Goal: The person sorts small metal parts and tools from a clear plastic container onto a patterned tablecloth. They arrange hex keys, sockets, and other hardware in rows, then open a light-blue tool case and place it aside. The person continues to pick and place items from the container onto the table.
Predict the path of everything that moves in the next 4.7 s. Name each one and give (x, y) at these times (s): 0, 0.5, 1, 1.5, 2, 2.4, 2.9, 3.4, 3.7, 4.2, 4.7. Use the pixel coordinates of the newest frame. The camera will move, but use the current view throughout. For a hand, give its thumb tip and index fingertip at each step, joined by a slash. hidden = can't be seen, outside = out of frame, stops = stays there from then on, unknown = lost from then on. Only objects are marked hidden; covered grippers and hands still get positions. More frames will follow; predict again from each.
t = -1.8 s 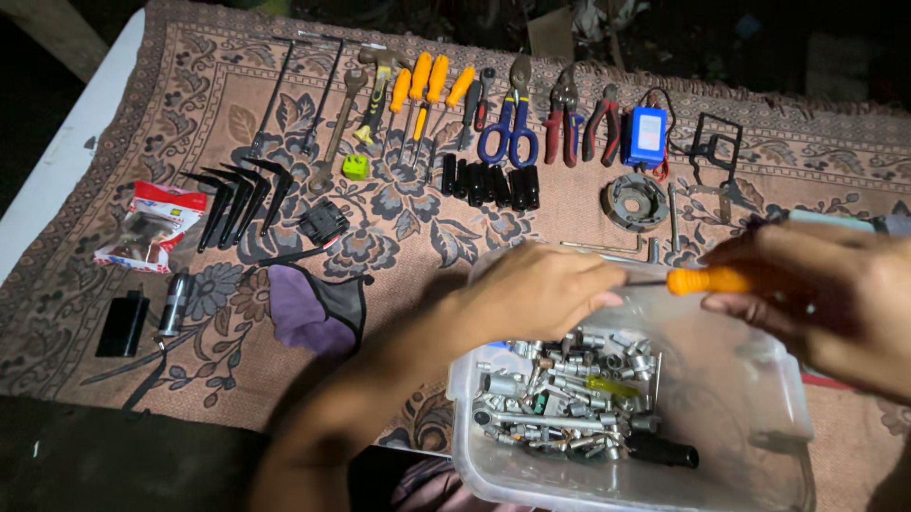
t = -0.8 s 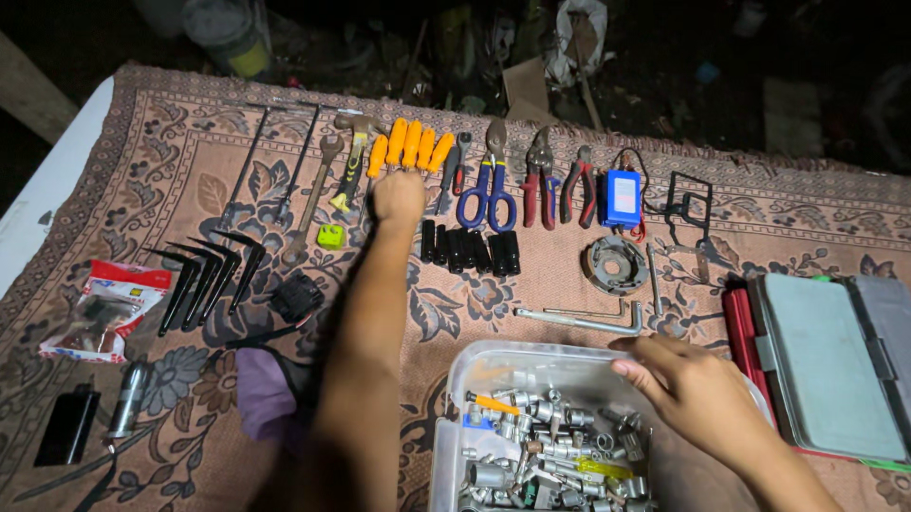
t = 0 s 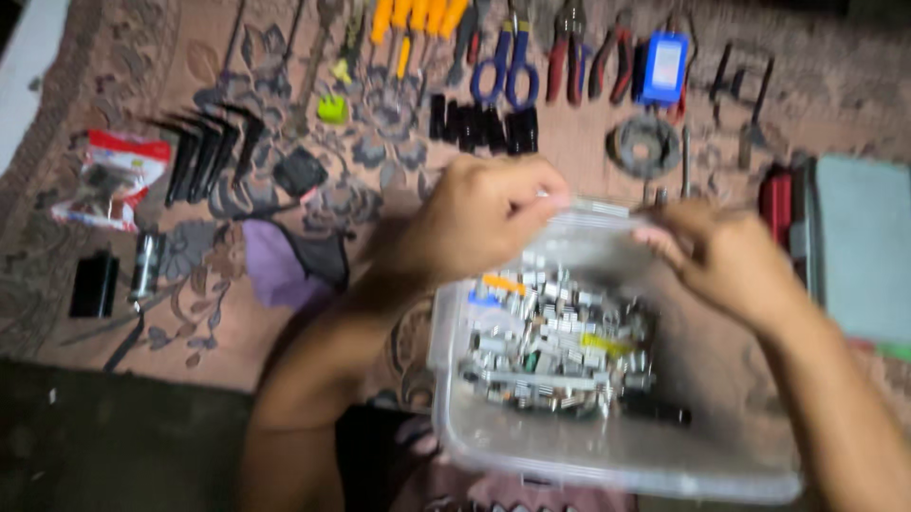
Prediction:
clear plastic container: (615, 356) (614, 357) (618, 351) (613, 368) (612, 348) (612, 348) (612, 348) (614, 329) (606, 357) (605, 368) (605, 368)
small orange-handled screwdriver: (507, 286) (525, 270) (552, 246) (597, 208) (367, 86) (367, 65) (365, 69) (363, 74) stops
thick black deep socket: (658, 412) (658, 412) (658, 412) (658, 412) (658, 412) (658, 412) (658, 412) (639, 394) (627, 382) (597, 283) (567, 258)
left hand: (553, 198)/(553, 192) (546, 262)/(535, 257) (553, 259)/(544, 250) (549, 254)/(545, 245) (359, 115)/(358, 116) (351, 77)/(352, 82) (544, 280)/(549, 275) (535, 301)/(531, 291) (538, 317)/(526, 311) (527, 278)/(507, 213) (562, 292)/(545, 254)
right hand: (634, 241)/(642, 215) (513, 291)/(512, 288) (503, 285)/(497, 265) (587, 220)/(590, 214) (585, 284)/(589, 260) (614, 283)/(625, 272) (612, 332)/(594, 316) (680, 402)/(669, 372) (645, 400)/(640, 366) (623, 298)/(623, 279) (600, 264)/(584, 253)

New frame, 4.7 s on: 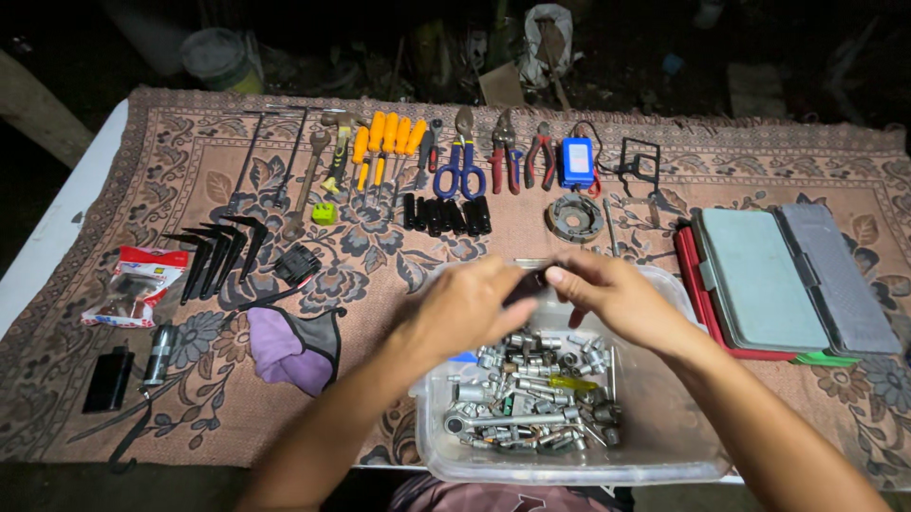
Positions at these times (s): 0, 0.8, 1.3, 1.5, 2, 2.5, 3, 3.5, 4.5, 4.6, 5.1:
clear plastic container: (572, 374) (572, 374) (572, 374) (572, 374) (565, 362) (559, 347) (565, 324) (570, 351) (561, 363) stops
thick black deep socket: (530, 283) (519, 200) (514, 206) stops
slim black deep socket: hidden hidden hidden hidden hidden hidden hidden hidden (528, 278) (524, 273) (408, 197)
left hand: (529, 308)/(513, 283) (517, 217)/(505, 206) (516, 181)/(499, 176) (476, 190)/(472, 199) (512, 299)/(498, 295) (507, 293)/(491, 290) (507, 290)/(492, 285) (509, 301)/(494, 296) (518, 312)/(514, 261) (523, 308)/(517, 266) (419, 212)/(407, 213)
right hand: (552, 279)/(542, 278) (582, 261)/(597, 263) (557, 288)/(573, 285) (536, 338)/(542, 332) (550, 355)/(549, 354) (562, 353)/(565, 357) (521, 392)/(498, 386) (523, 412)/(473, 404) (549, 261)/(549, 255) (544, 262)/(549, 253) (621, 208)/(627, 199)

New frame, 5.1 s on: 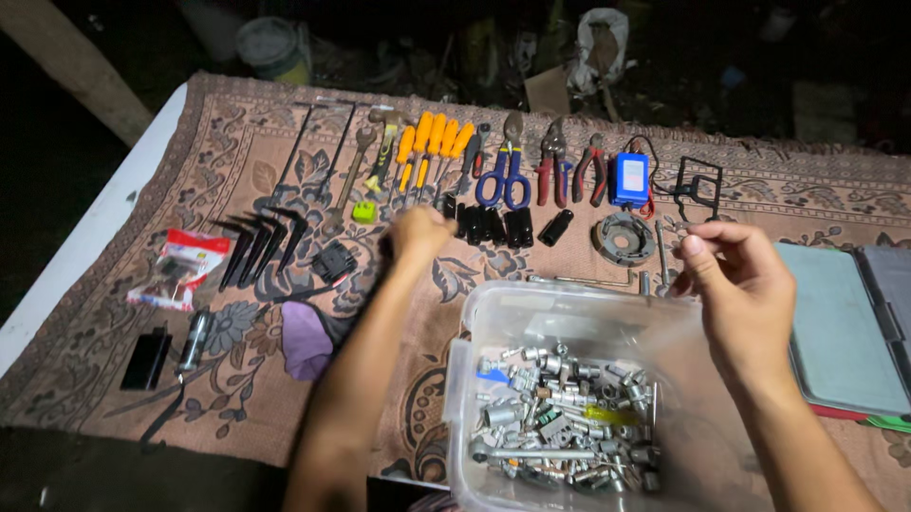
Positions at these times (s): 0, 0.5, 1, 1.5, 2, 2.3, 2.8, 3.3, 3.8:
slim black deep socket: (447, 209) (489, 215) (542, 222) stops
black deep socket: hidden hidden hidden hidden hidden hidden hidden (578, 321) (440, 183)
left hand: (457, 225)/(445, 225) (548, 226)/(532, 220) (548, 257)/(538, 257) (545, 325)/(537, 319) (544, 335)/(532, 327) (545, 338)/(533, 330) (548, 346)/(535, 333) (573, 370)/(581, 286) (441, 208)/(446, 141)
right hand: (689, 242)/(694, 232) (693, 238)/(692, 239) (635, 286)/(626, 285) (587, 375)/(589, 377) (570, 384)/(583, 377) (559, 398)/(578, 382) (556, 401)/(577, 381) (574, 326)/(576, 322) (653, 257)/(643, 245)

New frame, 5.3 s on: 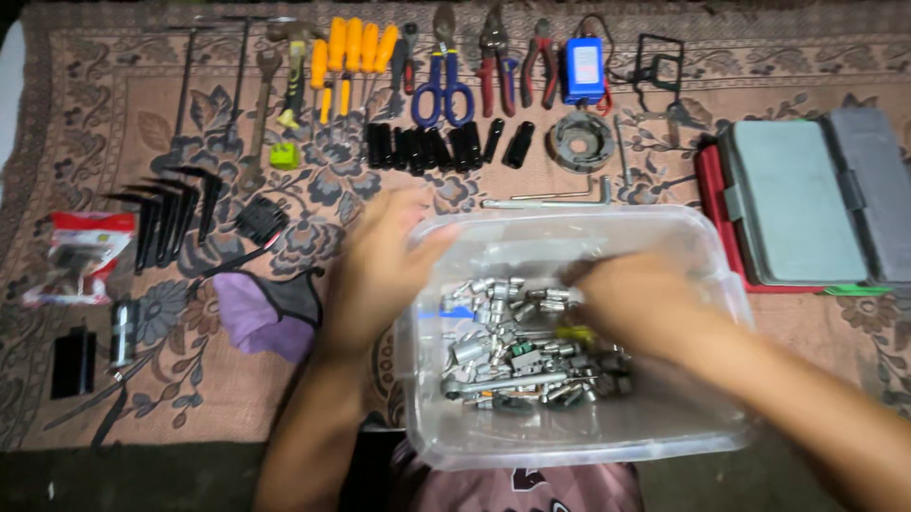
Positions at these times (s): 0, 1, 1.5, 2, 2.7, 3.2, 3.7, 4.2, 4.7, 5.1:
clear plastic container: (576, 336) (742, 352) (722, 350) (734, 344) (728, 347) (726, 351) (730, 357) (714, 368) (714, 353) (714, 353)
translucent yellow screwdriver: (572, 333) (572, 333) (572, 333) (572, 333) hidden hidden (722, 306) (654, 273) (433, 215) (344, 176)
left hand: (448, 232)/(427, 202) (573, 307)/(551, 294) (579, 325)/(564, 303) (592, 307)/(565, 297) (654, 345)/(648, 332) (653, 342)/(644, 332) (662, 321)/(650, 301) (619, 283)/(619, 275) (436, 240)/(433, 240) (352, 192)/(348, 202)
right hand: (588, 312)/(587, 294) outside/(901, 282) (844, 332)/(833, 298) (894, 313)/outside (681, 321)/(684, 323) (682, 330)/(690, 319) (743, 331)/(729, 288) (686, 282)/(680, 250) (723, 274)/(714, 280) (673, 310)/(668, 285)

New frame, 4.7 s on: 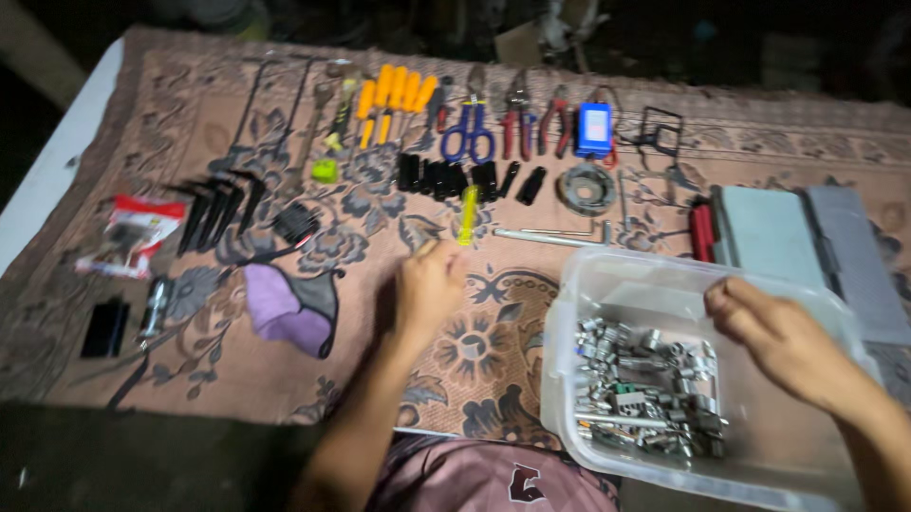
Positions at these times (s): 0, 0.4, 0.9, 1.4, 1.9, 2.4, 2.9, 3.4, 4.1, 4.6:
clear plastic container: (705, 377) (705, 377) (705, 377) (705, 377) (705, 377) (705, 377) (705, 377) (705, 377) (707, 342) (719, 372)
translucent yellow screwdriver: (465, 230) (384, 201) (375, 190) stops
thin dark metal rod: hidden hidden hidden hidden hidden hidden (732, 265) (679, 190) (641, 212) (651, 194)
left hand: (464, 254)/(461, 255) (387, 217)/(382, 225) (435, 217)/(437, 208) (543, 253)/(547, 232) (447, 237)/(450, 221) (477, 243)/(475, 226) (663, 312)/(660, 265) (657, 248)/(643, 225) (649, 302)/(630, 295) (651, 291)/(640, 283)
right hand: (718, 306)/(711, 313) (674, 343)/(669, 320) (677, 311)/(669, 287) (670, 308)/(674, 289) (723, 390)/(728, 390) (704, 369)/(726, 395) (751, 277)/(725, 279) (666, 223)/(653, 229) (640, 212)/(647, 220) (783, 259)/(757, 259)

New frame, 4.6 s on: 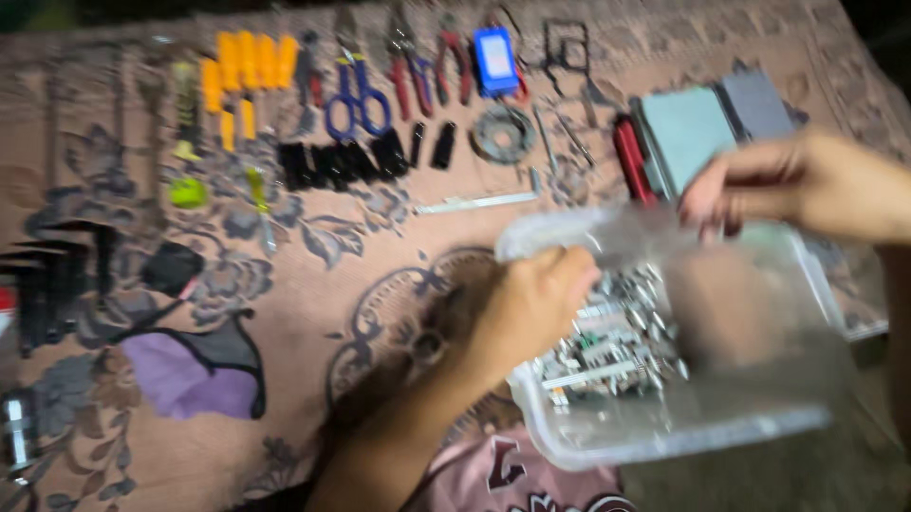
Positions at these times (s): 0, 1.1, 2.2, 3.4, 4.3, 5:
small silver socket: hidden hidden hidden (355, 215) (303, 214) (303, 214)
left hand: (594, 277)/(581, 270) (605, 312)/(590, 284) (302, 215)/(263, 202) (371, 216)/(354, 204) (418, 226)/(409, 209) (611, 374)/(598, 355)
right hand: (716, 210)/(690, 212) (592, 317)/(591, 316) (575, 337)/(563, 316) (572, 288)/(560, 277) (565, 304)/(546, 280) (577, 319)/(561, 290)

